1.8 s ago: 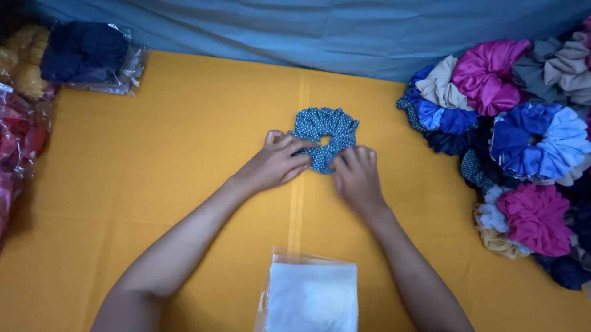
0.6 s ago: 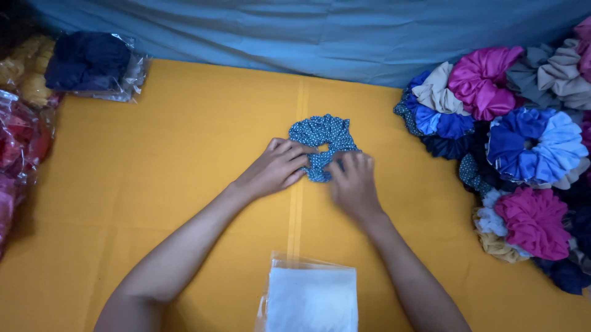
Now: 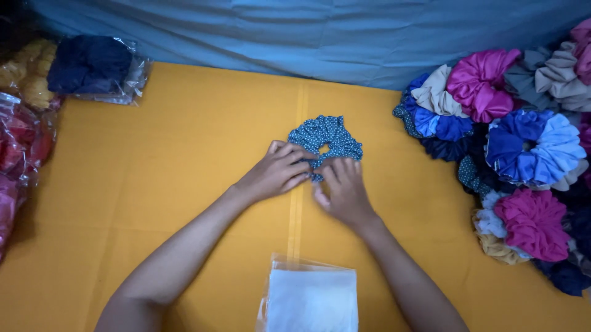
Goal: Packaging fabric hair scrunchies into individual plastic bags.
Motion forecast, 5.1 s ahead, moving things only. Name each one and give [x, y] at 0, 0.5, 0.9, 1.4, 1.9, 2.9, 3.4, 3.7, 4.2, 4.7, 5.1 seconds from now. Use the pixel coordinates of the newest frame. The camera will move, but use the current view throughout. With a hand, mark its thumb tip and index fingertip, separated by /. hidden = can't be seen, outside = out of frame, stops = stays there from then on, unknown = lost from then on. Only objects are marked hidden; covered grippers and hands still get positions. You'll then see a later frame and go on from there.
left hand: [309, 175]/[309, 172] [305, 175]/[306, 175] [302, 170]/[306, 165] [303, 179]/[312, 168] [312, 179]/[307, 170] [308, 179]/[309, 166] [293, 180]/[311, 173] [300, 173]/[304, 171] [303, 173]/[304, 167] [297, 167]/[307, 163] [303, 174]/[307, 169]
right hand: [316, 184]/[323, 176] [333, 174]/[335, 173] [326, 180]/[326, 179] [324, 183]/[323, 176] [317, 187]/[320, 177] [305, 193]/[315, 178] [315, 185]/[316, 178] [336, 174]/[335, 173] [323, 181]/[321, 174] [317, 182]/[315, 175] [310, 186]/[313, 176]

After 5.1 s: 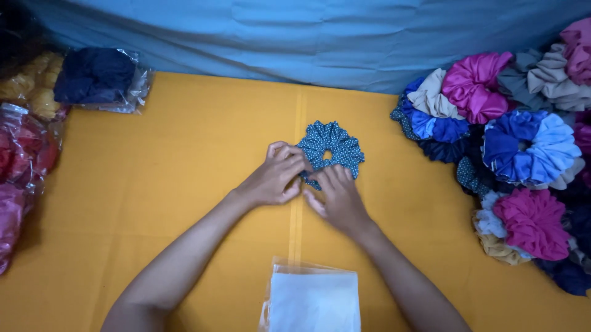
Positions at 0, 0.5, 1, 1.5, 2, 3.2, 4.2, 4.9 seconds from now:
teal polka-dot scrunchie: [329, 153] [330, 151] [334, 152] [331, 153] [333, 152] [330, 162] [331, 161] [345, 166]
clear plastic bag: hidden hidden hidden hidden hidden hidden [313, 282] [288, 206]
left hand: [301, 179]/[306, 174] [297, 173]/[311, 165] [301, 171]/[306, 165] [299, 174]/[306, 172] [303, 175]/[311, 165] [312, 178]/[318, 173] [308, 245]/[312, 249] [281, 164]/[282, 173]
right hand: [309, 191]/[311, 181] [331, 180]/[332, 175] [337, 177]/[337, 177] [333, 182]/[329, 179] [325, 183]/[322, 178] [327, 176]/[317, 150] [341, 166]/[328, 153] [351, 163]/[331, 152]

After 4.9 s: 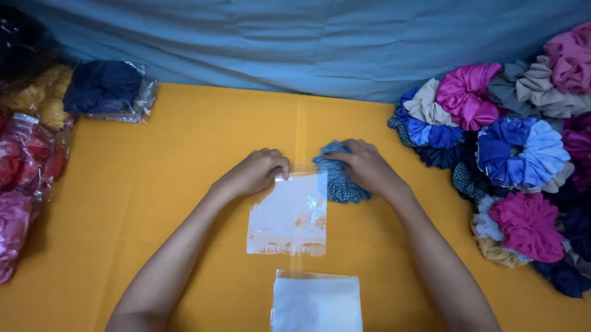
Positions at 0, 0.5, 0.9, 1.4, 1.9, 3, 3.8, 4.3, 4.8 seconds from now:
teal polka-dot scrunchie: [344, 172] [375, 192] [378, 198] [361, 213] [312, 234] [323, 204] [317, 190] stops
clear plastic bag: [288, 212] [302, 191] [303, 180] [307, 176] [306, 170] [312, 160] [320, 153] [313, 159] [315, 153]
left hand: [281, 171]/[282, 180] [289, 155]/[295, 157] [300, 172]/[305, 168] [305, 196]/[301, 192] [309, 194]/[311, 191] [298, 187]/[318, 173] [305, 182]/[298, 174] [291, 176]/[289, 167] [295, 180]/[293, 169]
right hand: [349, 169]/[329, 159] [379, 187]/[356, 171] [381, 193]/[364, 178] [367, 208]/[355, 192] [315, 225]/[300, 212] [330, 193]/[339, 174] [325, 182]/[337, 166] [335, 185]/[335, 165] [339, 182]/[340, 164]

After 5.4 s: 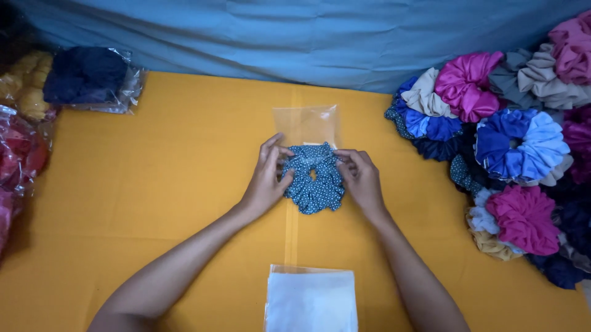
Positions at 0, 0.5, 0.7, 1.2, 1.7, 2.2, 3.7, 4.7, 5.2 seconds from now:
teal polka-dot scrunchie: [313, 177] [310, 178] [310, 178] [308, 181] [307, 177] [312, 177] [318, 163] [322, 159] [323, 153]
clear plastic bag: [308, 145] [310, 144] [309, 144] [308, 146] [308, 146] [310, 146] [315, 155] [321, 160] [322, 160]
left hand: [292, 172]/[291, 157] [292, 167]/[288, 155] [291, 167]/[287, 156] [291, 168]/[289, 156] [292, 166]/[288, 155] [293, 176]/[294, 158] [301, 175]/[299, 152] [301, 183]/[308, 163] [302, 185]/[310, 163]
right hand: [338, 164]/[337, 153] [334, 170]/[340, 155] [327, 169]/[339, 153] [321, 174]/[323, 174] [318, 184]/[323, 168] [329, 176]/[338, 150] [332, 173]/[344, 153] [312, 174]/[305, 149] [311, 163]/[304, 136]

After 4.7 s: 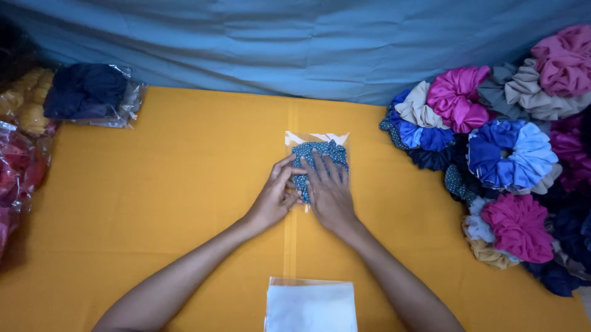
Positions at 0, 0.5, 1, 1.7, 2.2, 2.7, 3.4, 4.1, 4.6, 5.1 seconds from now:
teal polka-dot scrunchie: [319, 170] [319, 164] [319, 162] [317, 160] stops
left hand: [298, 193]/[305, 173] [300, 195]/[307, 173] [313, 219]/[312, 213] [313, 234]/[314, 208] stops
right hand: [309, 184]/[301, 159] [308, 174]/[301, 147] [307, 168]/[301, 144] [299, 187]/[295, 160] [299, 180]/[295, 153] [305, 172]/[303, 147] [298, 173]/[304, 148] [306, 177]/[304, 144] [305, 180]/[315, 181] [302, 172]/[301, 145]

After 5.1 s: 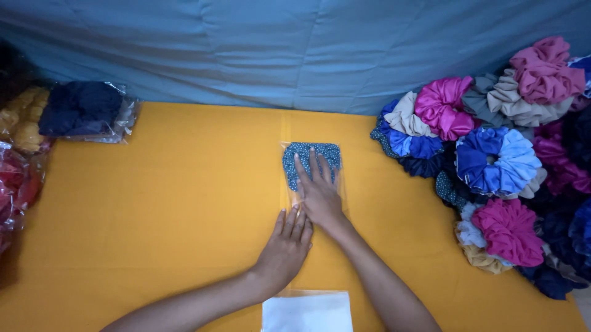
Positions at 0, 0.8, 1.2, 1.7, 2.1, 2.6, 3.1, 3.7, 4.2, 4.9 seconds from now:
left hand: [311, 242]/[309, 217] [329, 163]/[336, 157] [326, 156]/[334, 152] [326, 174]/[340, 164] [326, 178]/[342, 172] [325, 179]/[341, 171] [327, 185]/[342, 170] stops
right hand: [297, 182]/[296, 156] [298, 187]/[293, 178] [298, 186]/[299, 172] [296, 202]/[300, 184] [295, 211]/[300, 187] [316, 222]/[310, 209] [349, 191]/[352, 178] [347, 193]/[341, 188] [349, 198]/[333, 193] [350, 207]/[338, 195]

